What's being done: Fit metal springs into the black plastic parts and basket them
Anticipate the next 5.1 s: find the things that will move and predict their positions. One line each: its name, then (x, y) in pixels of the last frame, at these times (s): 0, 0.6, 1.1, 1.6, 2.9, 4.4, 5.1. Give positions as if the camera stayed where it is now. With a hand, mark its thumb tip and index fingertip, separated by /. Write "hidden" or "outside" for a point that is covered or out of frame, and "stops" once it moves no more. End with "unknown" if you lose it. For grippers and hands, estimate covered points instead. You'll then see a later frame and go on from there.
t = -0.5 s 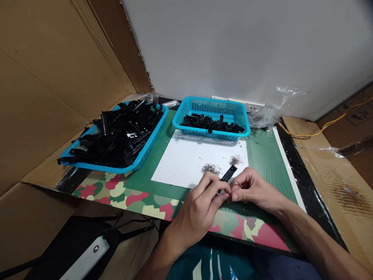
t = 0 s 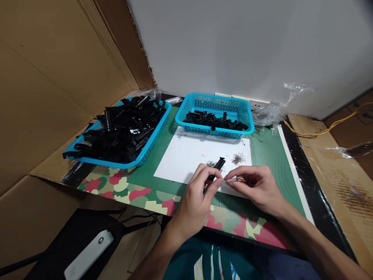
long black plastic part: (213, 173) (226, 184) (226, 185) (227, 185) stops
thin metal pick tool: (234, 180) (243, 173) (242, 174) (241, 174) (245, 162) (242, 177) (248, 162)
left hand: (219, 178)/(222, 182) (231, 191)/(233, 180) (233, 194)/(234, 183) (234, 194)/(233, 183) (234, 197)/(235, 180) (236, 194)/(233, 185) (236, 195)/(234, 179)
right hand: (226, 181)/(224, 183) (239, 176)/(240, 179) (238, 178)/(239, 182) (239, 177)/(237, 180) (237, 166)/(240, 169) (233, 175)/(233, 181) (244, 163)/(241, 163)

